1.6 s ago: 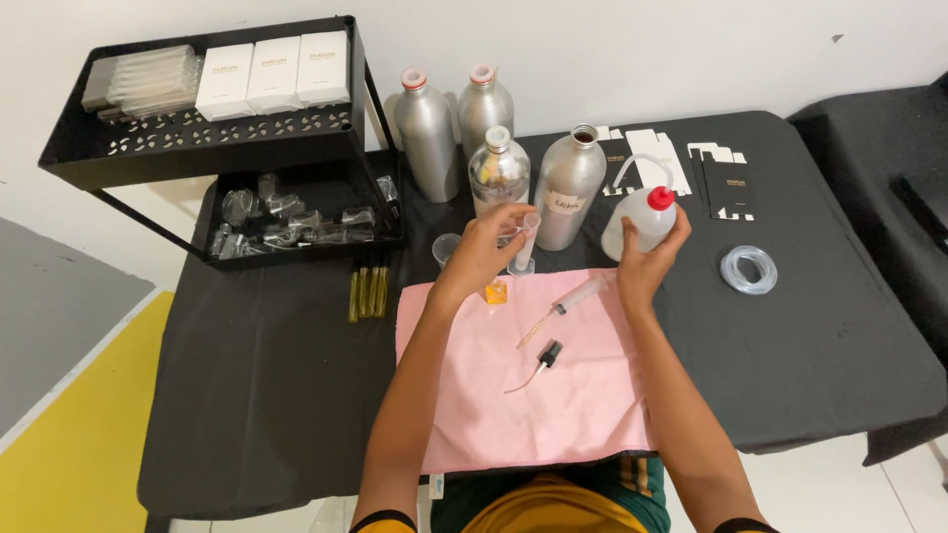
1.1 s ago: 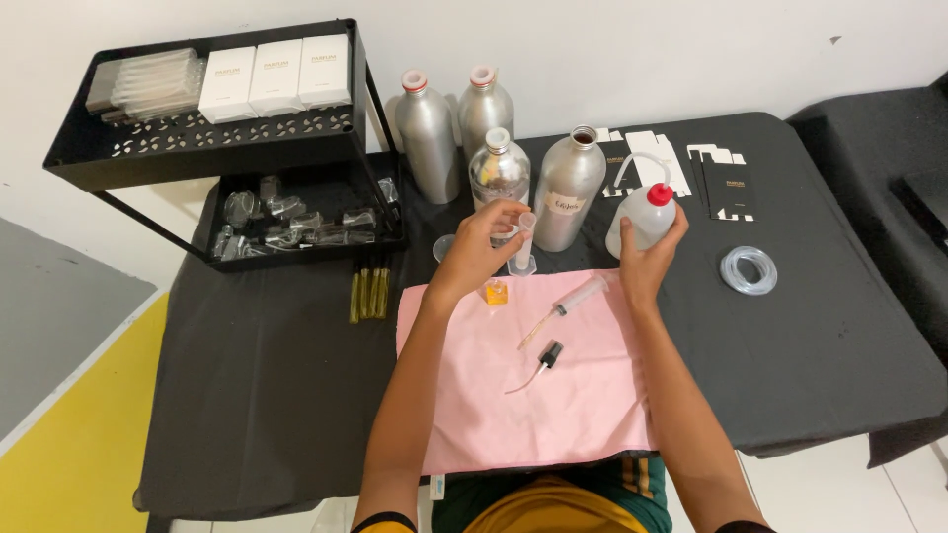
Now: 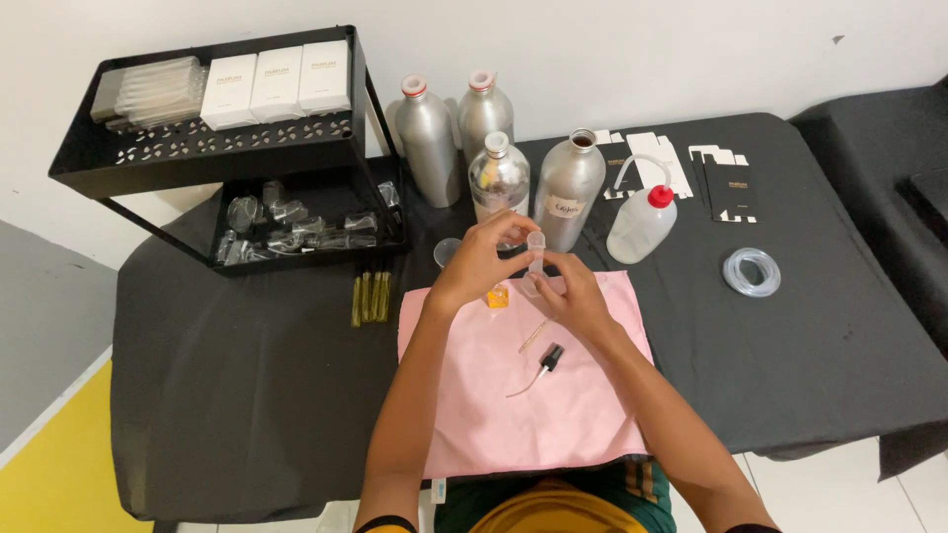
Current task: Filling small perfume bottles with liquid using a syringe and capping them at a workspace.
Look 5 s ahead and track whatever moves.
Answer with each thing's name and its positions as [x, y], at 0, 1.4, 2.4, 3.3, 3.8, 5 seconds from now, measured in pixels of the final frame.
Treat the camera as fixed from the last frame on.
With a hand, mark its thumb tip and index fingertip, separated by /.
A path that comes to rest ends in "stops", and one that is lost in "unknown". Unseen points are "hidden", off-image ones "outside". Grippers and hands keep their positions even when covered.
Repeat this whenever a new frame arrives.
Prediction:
small amber glass perfume bottle: [498, 298] [498, 298] [502, 277] [508, 278] stops
left hand: [534, 256]/[537, 230] [490, 302]/[496, 292] [510, 285]/[514, 262] [508, 288]/[507, 256] [507, 289]/[509, 259] [510, 292]/[514, 262]
right hand: [530, 277]/[537, 254] [544, 266]/[555, 250] [545, 263]/[559, 249] [560, 250]/[566, 239] [568, 245]/[570, 239] [574, 243]/[574, 239]

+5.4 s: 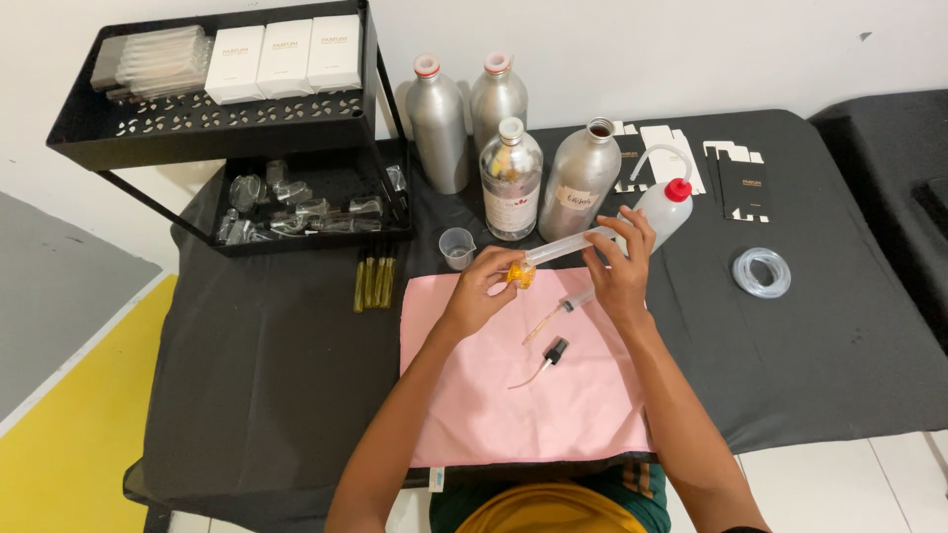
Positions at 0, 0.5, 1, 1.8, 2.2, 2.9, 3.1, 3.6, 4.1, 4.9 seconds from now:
right hand: [587, 237]/[587, 233] [587, 237]/[586, 234] [586, 238]/[586, 234] [588, 237]/[587, 234] [589, 237]/[587, 234] [588, 239]/[585, 235] [587, 240]/[585, 237] [586, 238]/[584, 235] [555, 254]/[573, 239] [566, 261]/[580, 228]

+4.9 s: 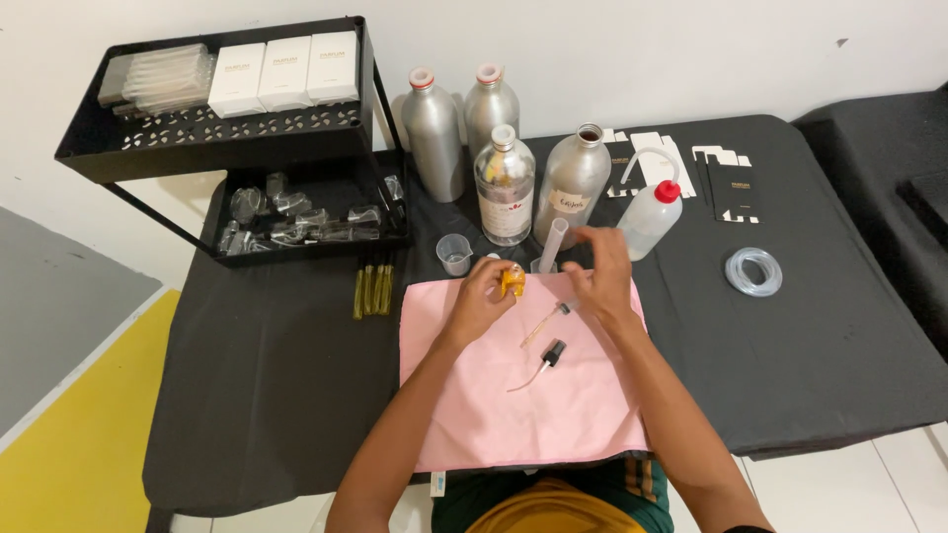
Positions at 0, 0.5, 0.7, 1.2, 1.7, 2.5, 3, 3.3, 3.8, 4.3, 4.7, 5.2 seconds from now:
white squeeze bottle with red cap: [647, 221] [646, 220] [646, 220] [606, 243] [572, 259] [565, 260] [566, 260] [566, 257] [566, 257] [565, 257] [566, 258] [576, 259]
left hand: [512, 293]/[513, 265] [505, 278]/[497, 246] stops
right hand: [560, 264]/[573, 232] [623, 221]/[695, 200] [619, 222]/[684, 198] [574, 256]/[639, 215] [547, 275]/[598, 227] [547, 275]/[584, 229] [547, 277]/[586, 229] [549, 274]/[587, 228] [548, 273]/[585, 228] [549, 271]/[585, 227] [550, 271]/[584, 229] [559, 270]/[605, 228]

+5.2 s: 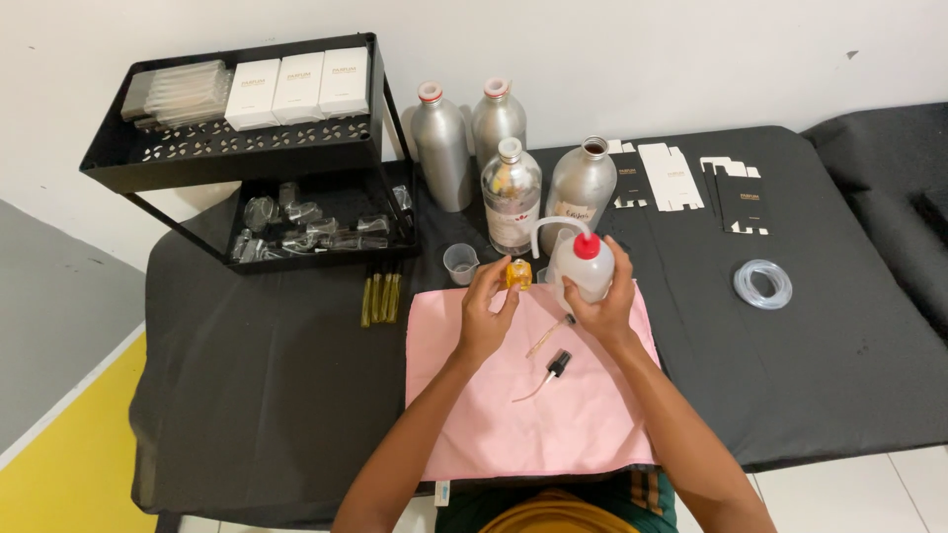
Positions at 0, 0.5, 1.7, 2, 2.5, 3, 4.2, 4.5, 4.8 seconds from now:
white squeeze bottle with red cap: [582, 269] [649, 239] stops
small amber glass perfume bottle: [518, 275] [521, 284] [520, 285] [520, 285] [518, 281] [525, 286] [543, 305] stops
black spray pump with dip tube: [558, 363] [558, 363] [558, 363] [557, 369] [583, 302] [592, 281] [559, 293] [561, 287] [564, 283]
left hand: [516, 285]/[506, 256] [520, 292]/[517, 270] [524, 296]/[518, 274] [523, 294]/[517, 272] [521, 296]/[518, 273] [527, 294]/[524, 272] [549, 314]/[552, 291] stops
right hand: [566, 280]/[612, 239] [629, 234]/[690, 216] [598, 312]/[599, 295] [565, 390]/[555, 362] [589, 312]/[573, 290] [607, 278]/[600, 273] [558, 303]/[561, 283] [561, 298]/[566, 278] [569, 294]/[574, 270]

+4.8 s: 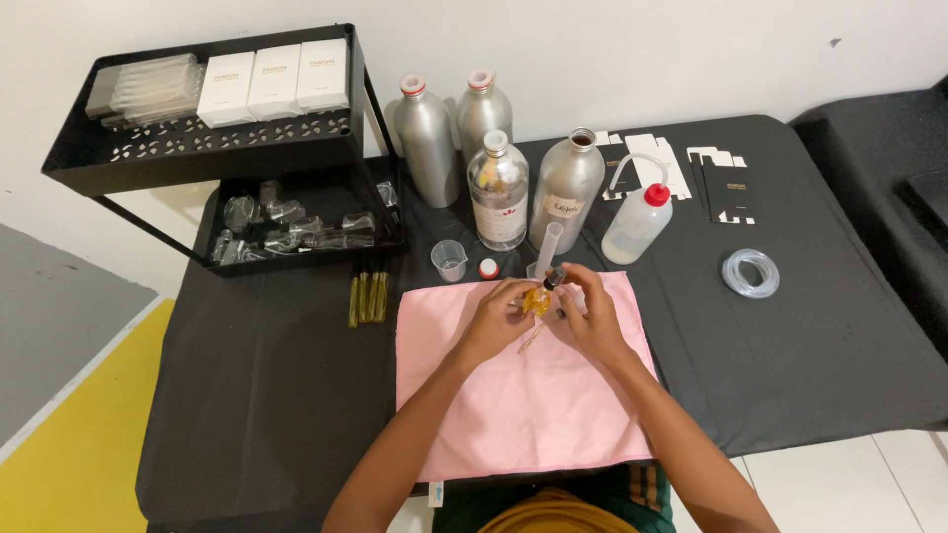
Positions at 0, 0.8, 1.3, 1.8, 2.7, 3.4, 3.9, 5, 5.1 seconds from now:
right hand: [559, 290]/[564, 265] [552, 294]/[554, 277] [545, 296]/[553, 278] [546, 296]/[546, 280] [546, 300]/[555, 278] [539, 301]/[553, 282] [545, 300]/[550, 280] [545, 299]/[548, 280] [543, 300]/[556, 276]

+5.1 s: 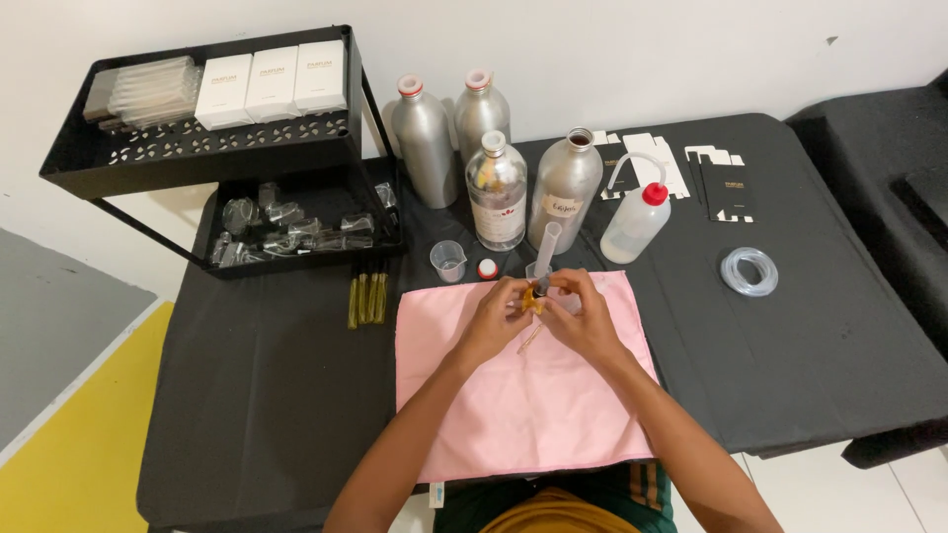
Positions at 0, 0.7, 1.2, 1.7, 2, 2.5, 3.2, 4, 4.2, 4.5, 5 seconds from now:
small amber glass perfume bottle: [530, 301] [530, 301] [524, 294] [511, 292] [418, 270] [331, 284] [324, 287] [316, 292] [318, 293] [320, 293] [327, 296]
black spray pump with dip tube: [539, 289] [540, 288] [529, 282] [521, 275] [417, 242] [324, 259] [318, 262] [307, 268] [307, 270] [316, 272] [327, 273]
left hand: [535, 311]/[533, 287] [541, 312]/[534, 286] [525, 298]/[523, 278] [515, 293]/[512, 274] [416, 265]/[409, 244] [325, 281]/[319, 273] [316, 286]/[312, 274] [315, 298]/[304, 280] [316, 298]/[305, 284] [322, 302]/[312, 287] [322, 299]/[314, 281]
right hand: [541, 300]/[554, 276] [540, 300]/[551, 275] [535, 303]/[538, 280] [540, 300]/[539, 280] [538, 303]/[537, 282] [537, 301]/[538, 278] [585, 273]/[576, 266] [565, 286]/[561, 283] stops

